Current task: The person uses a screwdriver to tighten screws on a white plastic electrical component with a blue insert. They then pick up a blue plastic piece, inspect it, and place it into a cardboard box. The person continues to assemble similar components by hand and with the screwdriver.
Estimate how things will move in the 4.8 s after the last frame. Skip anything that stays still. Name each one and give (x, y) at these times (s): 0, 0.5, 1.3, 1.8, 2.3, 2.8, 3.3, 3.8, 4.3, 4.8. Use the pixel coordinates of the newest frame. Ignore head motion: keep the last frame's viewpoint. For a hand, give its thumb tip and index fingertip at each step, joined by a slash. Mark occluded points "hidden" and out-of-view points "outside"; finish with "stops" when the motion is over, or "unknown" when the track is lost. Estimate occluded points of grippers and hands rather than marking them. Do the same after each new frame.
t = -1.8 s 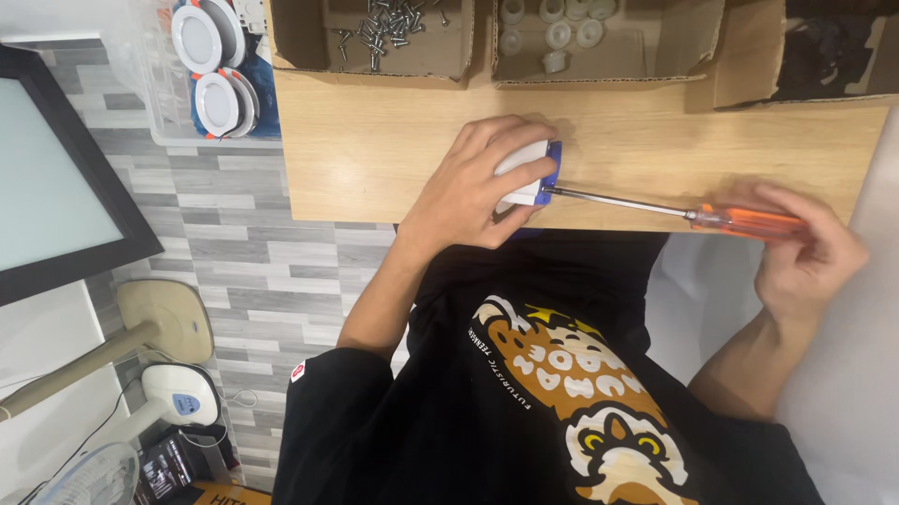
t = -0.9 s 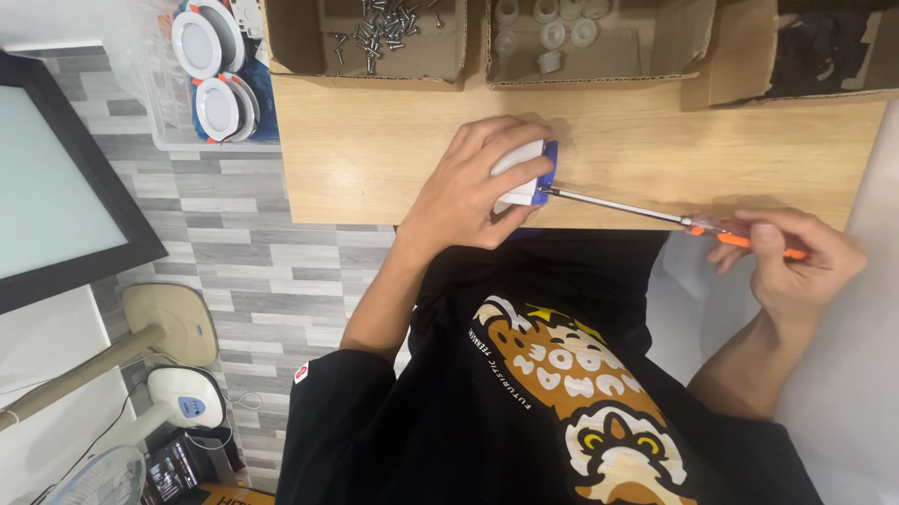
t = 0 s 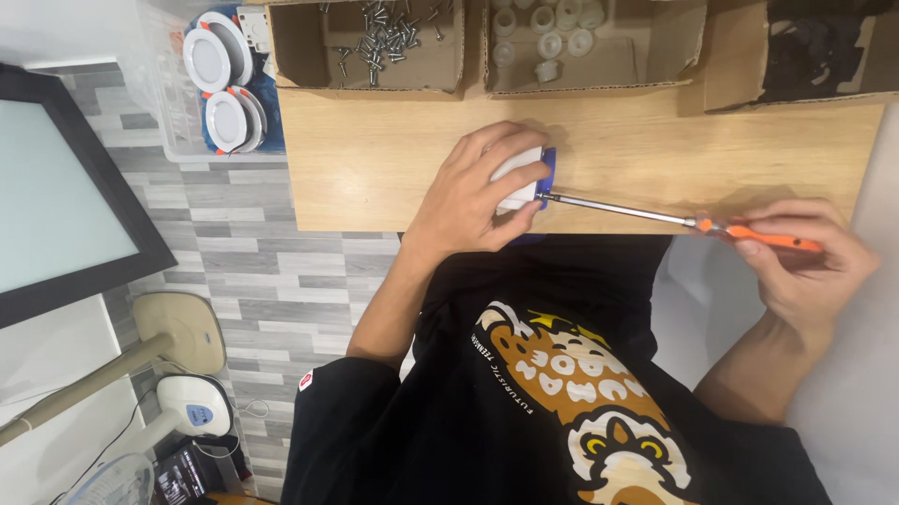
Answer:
orange-handled screwdriver: (691, 222) (686, 222) (692, 220) (707, 219) (722, 209) (721, 192) (706, 214) (693, 218) (682, 220) (686, 220)
small silver screw: hidden hidden hidden hidden hidden hidden (557, 199) (546, 195) stops
left hand: (539, 199)/(545, 173) (533, 198)/(544, 176) (543, 190)/(541, 176) (551, 191)/(549, 183) (412, 63)/(391, 75) (559, 207)/(543, 144) (563, 211)/(547, 165) (559, 196)/(547, 180) (549, 194)/(561, 178) (550, 194)/(563, 179)
right hand: (738, 240)/(756, 229) (745, 216)/(744, 213) (737, 239)/(756, 222) (760, 247)/(786, 230) (772, 242)/(797, 223) (799, 230)/(807, 206) (816, 233)/(810, 209) (797, 238)/(787, 218) (743, 233)/(754, 220) (771, 264)/(756, 232)

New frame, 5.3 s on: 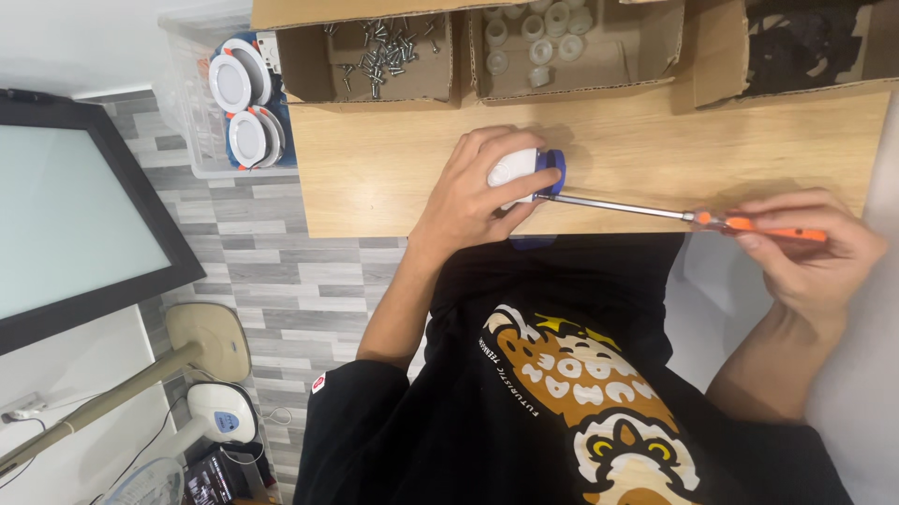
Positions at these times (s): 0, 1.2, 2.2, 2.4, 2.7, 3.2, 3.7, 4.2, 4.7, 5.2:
orange-handled screwdriver: (687, 216) (686, 218) (690, 219) (689, 220) (685, 220) (686, 210) (687, 217) (711, 219) (730, 213) (720, 206)
small silver screw: (537, 196) (540, 197) (537, 196) (537, 195) (538, 193) (538, 195) (537, 195) (551, 192) (427, 112) hidden
left hand: (539, 189)/(555, 176) (541, 191)/(556, 176) (540, 197)/(555, 174) (536, 197)/(553, 176) (537, 193)/(552, 175) (538, 189)/(553, 174) (536, 190)/(551, 172) (552, 193)/(550, 183) (427, 110)/(408, 114) (553, 212)/(529, 142)
right hand: (734, 233)/(760, 219) (750, 213)/(752, 204) (742, 240)/(775, 220) (739, 243)/(768, 215) (746, 219)/(766, 200) (738, 248)/(760, 198) (747, 236)/(761, 229) (776, 247)/(799, 246) (795, 243)/(815, 242) (797, 235)/(826, 209)

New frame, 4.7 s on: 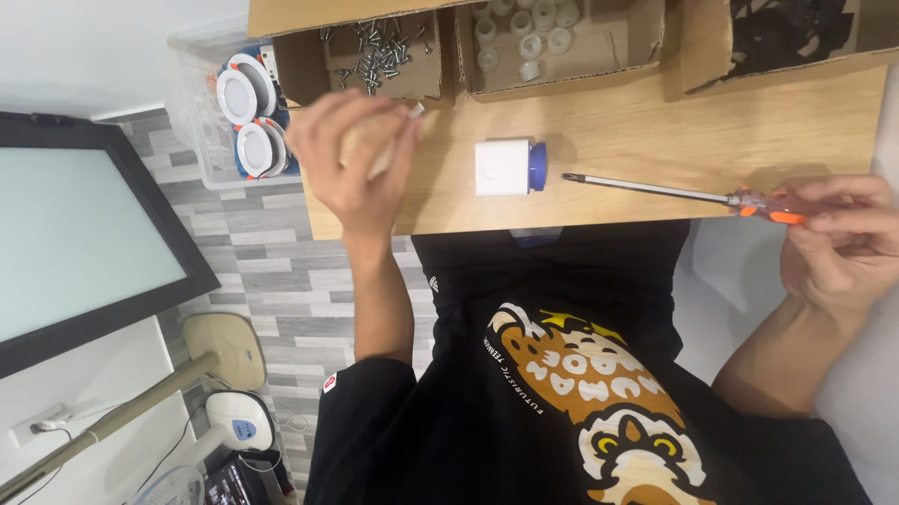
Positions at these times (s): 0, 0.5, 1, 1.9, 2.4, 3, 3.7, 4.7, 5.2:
orange-handled screwdriver: (729, 199) (719, 192) (715, 191) (693, 198) (693, 199) (691, 198) (681, 199) stops
white plastic socket housing: (501, 167) (501, 168) (503, 168) (504, 168) (503, 168) (503, 169) (503, 171) (510, 187) (508, 193)
blue socket insert with black back: (538, 167) (536, 166) (536, 163) (537, 165) (538, 166) (539, 166) (540, 168) (546, 183) (544, 189)
left hand: (417, 109)/(397, 114) (546, 204)/(519, 136) (551, 194)/(527, 155) (544, 197)/(537, 176) (542, 198)/(540, 173) (541, 197)/(542, 174) (537, 195)/(545, 175) (546, 204)/(548, 183) (546, 206)/(547, 187)
right hand: (797, 226)/(817, 225) (799, 218)/(827, 191) (819, 211)/(826, 187) (785, 214)/(796, 186) (780, 210)/(794, 188) (784, 207)/(789, 184) (747, 211)/(755, 184) (734, 220)/(768, 191) (733, 208)/(746, 197)

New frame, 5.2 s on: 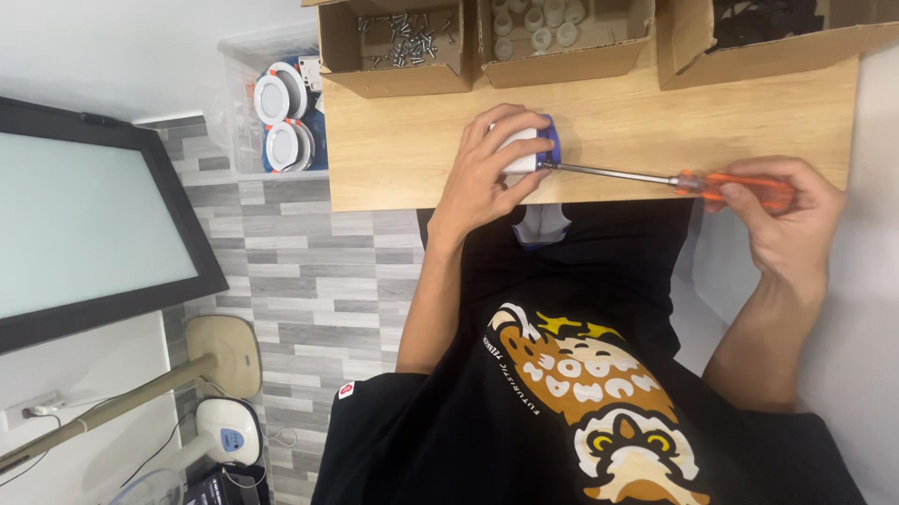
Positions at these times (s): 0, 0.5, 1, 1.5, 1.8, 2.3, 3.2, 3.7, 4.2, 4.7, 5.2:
orange-handled screwdriver: (673, 181) (671, 183) (674, 184) (682, 174) (681, 181) (681, 181) (705, 183) (695, 135) (659, 121) (663, 100) (663, 100)
white plastic socket housing: (517, 150) (516, 145) (514, 143) (509, 142) (506, 143) (505, 136) (501, 122) (514, 120) (528, 146) (567, 135) (581, 162)
blue socket insert with black back: (549, 144) (547, 140) (544, 136) (540, 145) (535, 145) (534, 132) (530, 116) (545, 116) (549, 143) (557, 118) (575, 144)
small silver screw: (542, 164) (540, 167) (544, 170) (550, 164) (553, 166) (545, 170) (523, 148) hidden hidden hidden hidden
left hand: (550, 169)/(552, 149) (549, 168)/(550, 147) (543, 167)/(546, 150) (535, 169)/(544, 150) (534, 168)/(541, 152) (534, 166)/(538, 151) (528, 151)/(519, 141) (406, 42)/(398, 30) (555, 171)/(567, 109) (576, 160)/(581, 101) (594, 189)/(600, 123)
right hand: (723, 183)/(735, 173) (733, 167)/(732, 172) (767, 162)/(735, 161) (731, 189)/(755, 170) (744, 162)/(737, 176) (750, 177)/(739, 160) (773, 195)/(783, 186) (738, 148)/(749, 144) (695, 140)/(704, 125) (620, 157)/(644, 109) (603, 144)/(598, 114)

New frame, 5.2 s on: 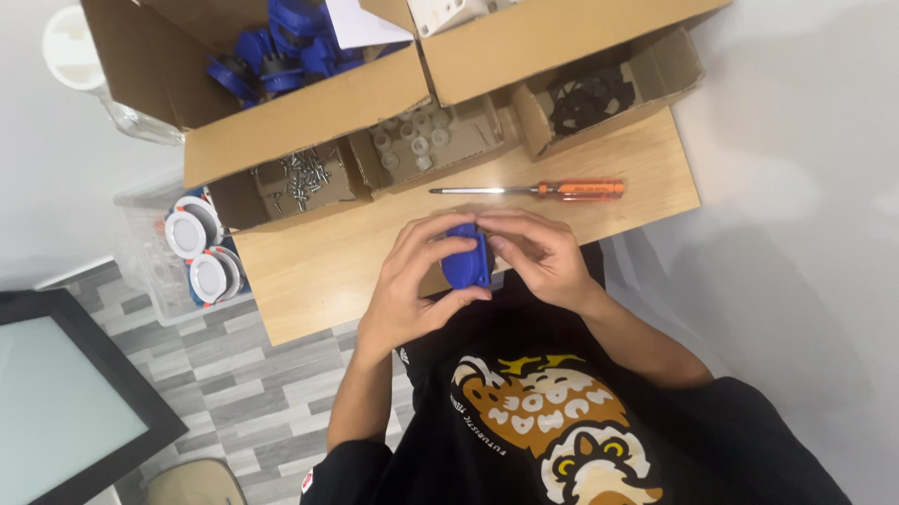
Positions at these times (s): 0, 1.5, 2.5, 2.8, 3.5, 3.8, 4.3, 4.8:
orange-handled screwdriver: (531, 189) (535, 187) (446, 41) (434, 35) (459, 44) (479, 79) (481, 15) (475, 4)
white plastic socket housing: (480, 257) (459, 247) stops
blue socket insert with black back: (465, 257) (191, 120) outside outside (144, 25) (158, 99) (137, 54) (182, 27)
left hand: (493, 294)/(478, 240) (122, 209)/(159, 149) outside outside outside (140, 83)/(243, 58) (91, 20)/outside outside
right hand: (492, 239)/(478, 218) (520, 190)/(515, 186) outside/(412, 33) outside/(407, 34) (457, 46)/(401, 50) (468, 101)/(407, 100) outside/(411, 34) (478, 2)/(408, 35)

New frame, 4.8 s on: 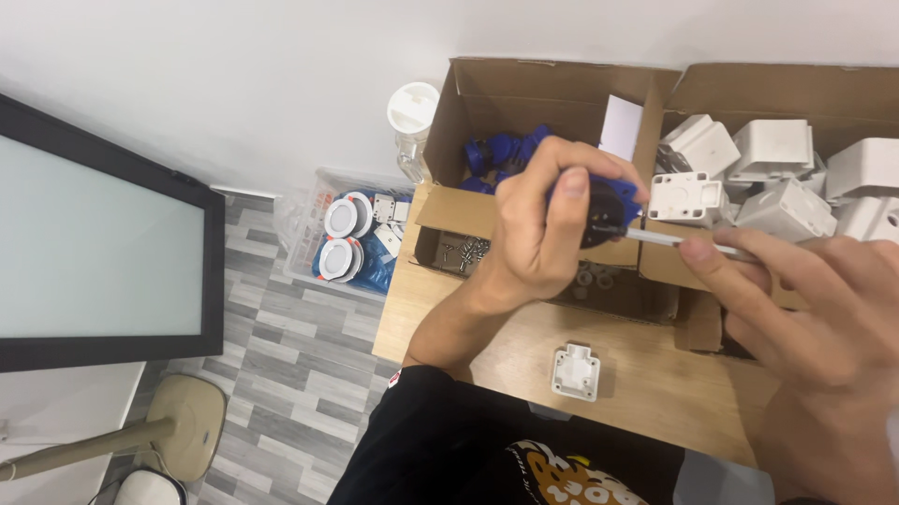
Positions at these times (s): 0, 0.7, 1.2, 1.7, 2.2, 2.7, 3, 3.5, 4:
orange-handled screwdriver: (759, 258) (707, 242) (720, 244) (721, 249) (693, 255) outside outside (749, 262) (742, 263)
blue socket insert with black back: (598, 208) (576, 177) (574, 181) (572, 174) (571, 181) (440, 111) (532, 150) (660, 211) (668, 201)
left hand: (579, 178)/(613, 176) (573, 145)/(599, 151) (555, 154)/(603, 149) (556, 132)/(599, 148) (552, 146)/(590, 148) (371, 110)/(427, 69) (507, 170)/(539, 85) (661, 260)/(684, 160) (674, 247)/(688, 120)
right hand: (754, 252)/(685, 241) (721, 225)/(646, 211) (741, 220)/(651, 226) (693, 225)/(633, 218) (671, 246)/(618, 221) outside outside (659, 265)/(711, 189) (644, 258)/(704, 186)

